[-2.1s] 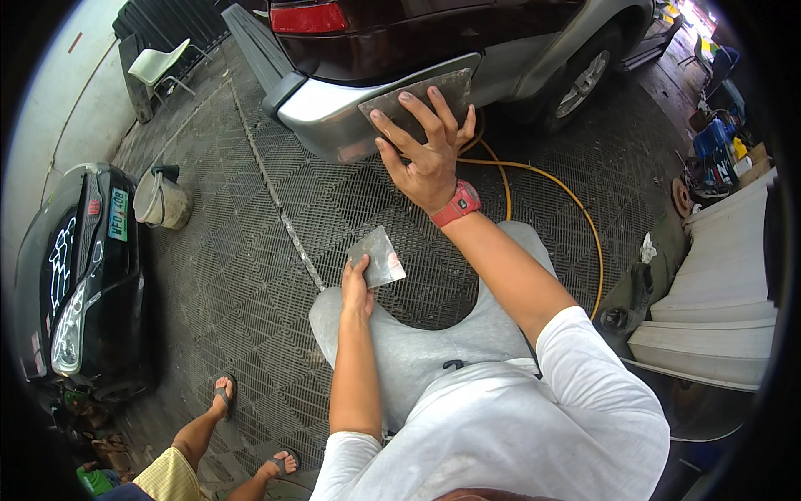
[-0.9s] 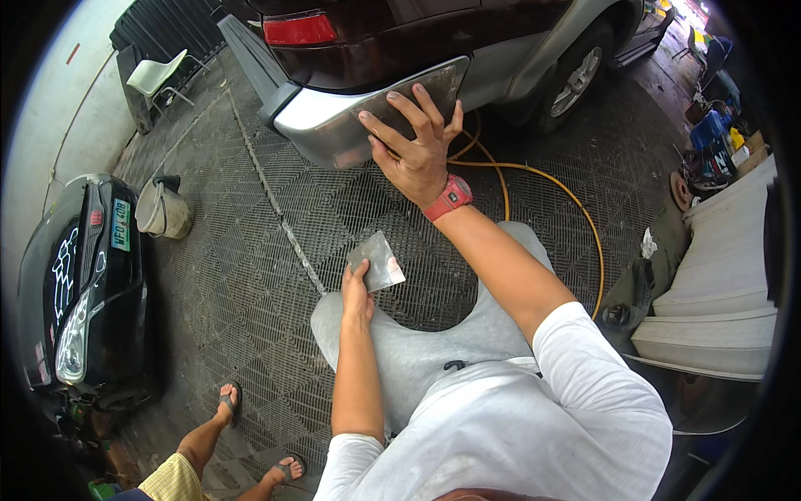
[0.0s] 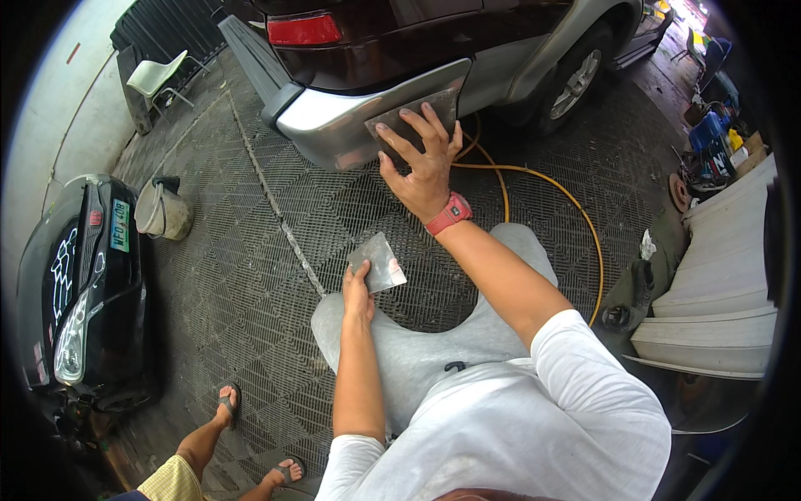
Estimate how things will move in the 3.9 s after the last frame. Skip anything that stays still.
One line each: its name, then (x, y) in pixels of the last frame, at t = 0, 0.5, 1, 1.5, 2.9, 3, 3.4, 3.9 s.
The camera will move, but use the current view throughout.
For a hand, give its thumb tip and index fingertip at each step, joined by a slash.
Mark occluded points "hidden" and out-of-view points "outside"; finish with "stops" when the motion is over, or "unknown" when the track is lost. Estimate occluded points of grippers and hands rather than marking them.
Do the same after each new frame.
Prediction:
metal putty spreader: (413, 123) (410, 110) (406, 140) (448, 120) (539, 230) (538, 222) (587, 181) (584, 180)
metal putty spreader: (377, 263) (376, 263) (377, 264) (378, 260) (476, 196) (482, 195) (510, 159) (512, 132)
left hand: (366, 261)/(364, 254) (365, 261)/(365, 254) (367, 260)/(365, 253) (368, 259)/(366, 252) (475, 203)/(461, 196) (482, 199)/(468, 191) (510, 148)/(487, 138) (512, 118)/(491, 107)
right hand: (381, 158)/(374, 133) (378, 143)/(365, 127) (369, 176)/(368, 146) (413, 138)/(426, 105) (548, 255)/(541, 236) (546, 250)/(539, 227) (588, 200)/(581, 174) (585, 202)/(578, 171)

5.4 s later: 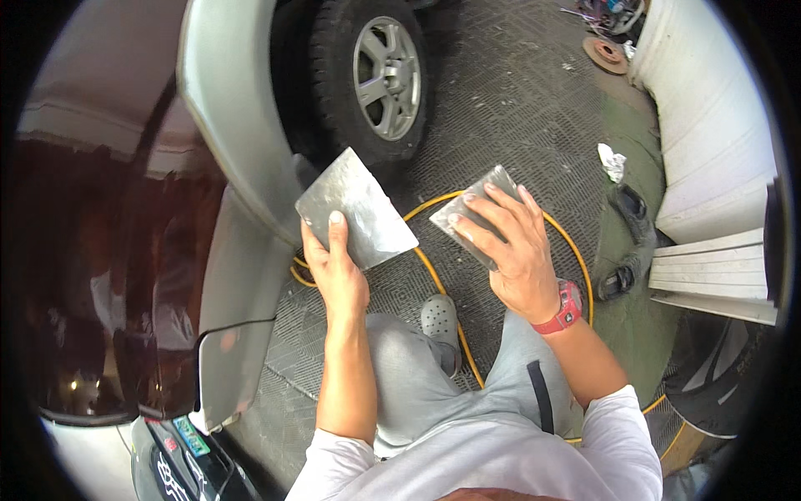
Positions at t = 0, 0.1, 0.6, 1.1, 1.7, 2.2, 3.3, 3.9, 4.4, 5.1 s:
metal putty spreader: (482, 215) (482, 201) (496, 94) (600, 54) outside outside outside outside outside outside
metal putty spreader: (355, 210) (366, 190) (410, 128) (461, 121) (398, 132) (410, 157) (416, 153) (421, 167) stops
left hand: (334, 214)/(324, 200) (348, 191)/(338, 175) (392, 124)/(391, 114) (449, 111)/(450, 108) (385, 128)/(380, 130) (398, 156)/(391, 158) (404, 150)/(398, 153) (409, 165)/(402, 167) stops
right hand: (493, 248)/(458, 224) (491, 235)/(455, 214) (519, 131)/(483, 99) (620, 51)/(604, 41) outside (306, 9)/outside outside (317, 10)/outside (314, 9)/outside (321, 9)/outside

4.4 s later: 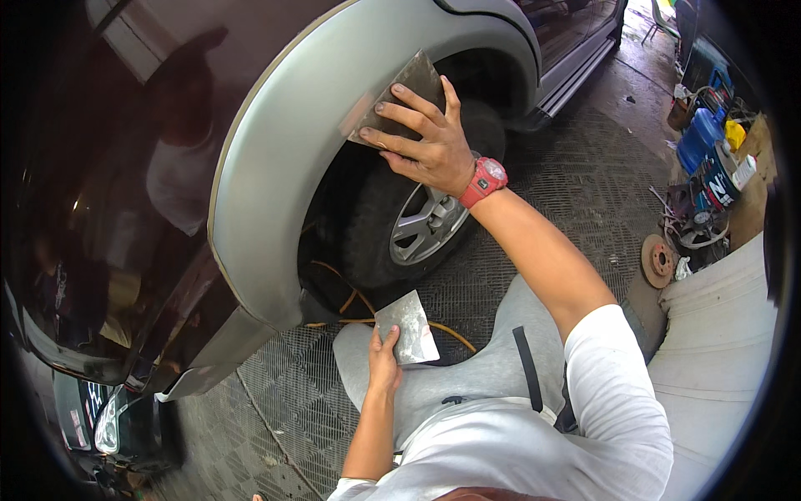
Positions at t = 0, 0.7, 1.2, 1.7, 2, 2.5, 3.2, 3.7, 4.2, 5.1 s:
metal putty spreader: (400, 103) (410, 132) (478, 99) (471, 319) (463, 287) (443, 304) (479, 305) (479, 299) (431, 292) (334, 210)
metal putty spreader: (405, 328) (409, 328) (411, 328) (411, 320) (426, 309) (394, 300) (353, 257) (337, 278) (352, 300) (393, 348)
left hand: (397, 326)/(396, 314) (400, 325)/(399, 313) (399, 325)/(397, 313) (397, 312)/(402, 293) (413, 303)/(405, 287) (380, 299)/(379, 284) (345, 258)/(339, 234) (331, 283)/(319, 254) (339, 304)/(332, 285) (382, 343)/(384, 330)
right hand: (388, 151)/(364, 142) (388, 173)/(373, 144) (468, 112)/(481, 82) (475, 313)/(463, 291) (474, 308)/(439, 294) (456, 329)/(433, 308) (486, 315)/(481, 283) (487, 300)/(480, 282) (430, 336)/(408, 319) (332, 252)/(307, 256)

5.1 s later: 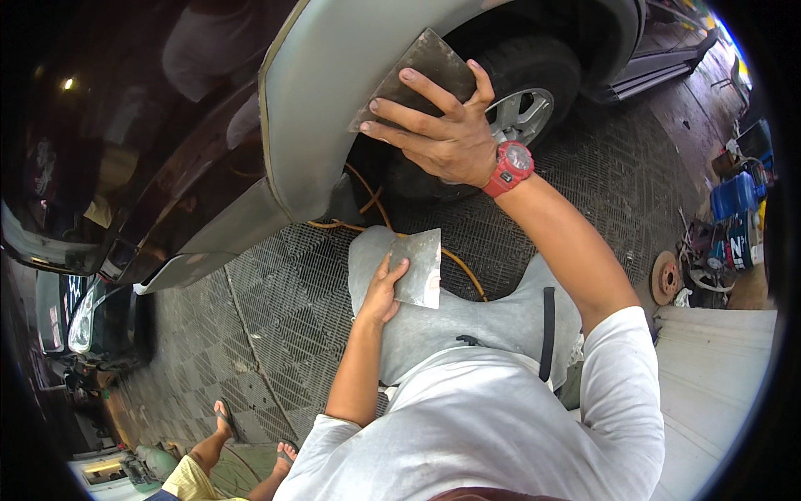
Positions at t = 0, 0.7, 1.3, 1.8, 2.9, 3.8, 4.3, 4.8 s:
metal putty spreader: (417, 90) (418, 100) (357, 85) (362, 92) (456, 153) (563, 199) (581, 36) outside
metal putty spreader: (414, 268) (421, 266) (431, 261) (431, 259) (417, 251) (433, 173) (430, 242) (438, 252)
left hand: (406, 259)/(407, 245) (410, 255)/(409, 243) (419, 252)/(420, 237) (419, 250)/(419, 235) (399, 245)/(394, 234) (414, 177)/(400, 154) (422, 233)/(422, 219) (431, 245)/(436, 235)
right hand: (397, 138)/(369, 132) (405, 147)/(375, 130) (345, 154)/(314, 138) (353, 158)/(317, 138) (433, 216)/(413, 176) (538, 245)/(525, 216) (548, 71)/(536, 30) (532, 14)/outside

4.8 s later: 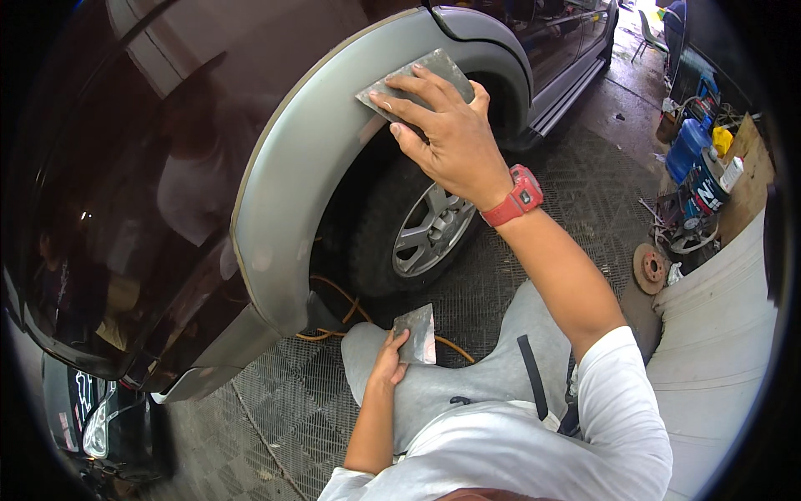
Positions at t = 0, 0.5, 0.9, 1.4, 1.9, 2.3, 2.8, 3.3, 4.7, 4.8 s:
metal putty spreader: (416, 90) (413, 86) (413, 90) (383, 68) (387, 61) (375, 81) (485, 297) (486, 305) (599, 131) (597, 128)
metal putty spreader: (414, 334) (420, 334) (422, 334) (422, 333) (419, 334) (420, 334) (433, 324) (445, 281) (532, 184) (528, 173)
left hand: (406, 330)/(410, 320) (413, 329)/(414, 319) (414, 329)/(416, 319) (416, 328)/(416, 317) (413, 328)/(414, 319) (413, 329)/(414, 320) (424, 320)/(419, 308) (444, 285)/(435, 276) (524, 176)/(517, 176) (518, 165)/(509, 166)
right hand: (399, 129)/(377, 101) (393, 127)/(374, 96) (395, 127)/(378, 97) (368, 110)/(344, 85) (373, 103)/(352, 80) (355, 129)/(337, 107) (486, 315)/(478, 290) (498, 327)/(480, 313) (627, 133)/(605, 119) (615, 132)/(597, 119)

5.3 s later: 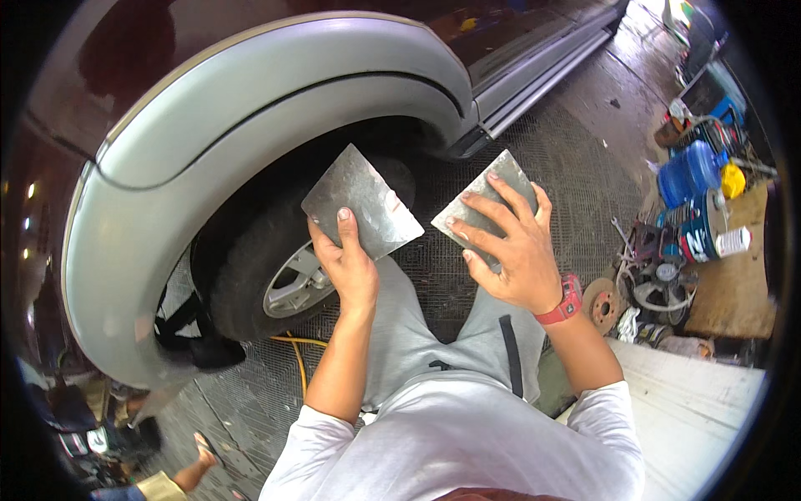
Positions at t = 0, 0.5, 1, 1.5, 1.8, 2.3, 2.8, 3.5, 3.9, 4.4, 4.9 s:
metal putty spreader: (488, 209) (473, 25) (410, 13) (417, 9) outside (506, 86) (486, 77) (471, 206) (439, 254) (418, 218) (303, 45)
metal putty spreader: (360, 204) (380, 279) (414, 288) (414, 287) (414, 288) (415, 289) (414, 289) (402, 282) (351, 257) (307, 254) (421, 250)
left hand: (345, 208)/(333, 190) (364, 277)/(359, 261) (402, 284)/(403, 271) (403, 284)/(405, 271) (403, 284)/(405, 272) (404, 285)/(405, 273) (404, 284)/(405, 273) (388, 282)/(386, 267) (333, 266)/(327, 251) (290, 266)/(287, 246) (400, 243)/(402, 223)
right hand: (472, 255)/(456, 228) (494, 89)/(442, 91) (443, 40)/(416, 51) (437, 34)/(406, 52) (461, 24)/(419, 27) (515, 108)/(515, 56) (493, 97)/(486, 59) (501, 231)/(459, 206) (458, 281)/(412, 289) (438, 245)/(391, 241) (381, 130)/(263, 173)

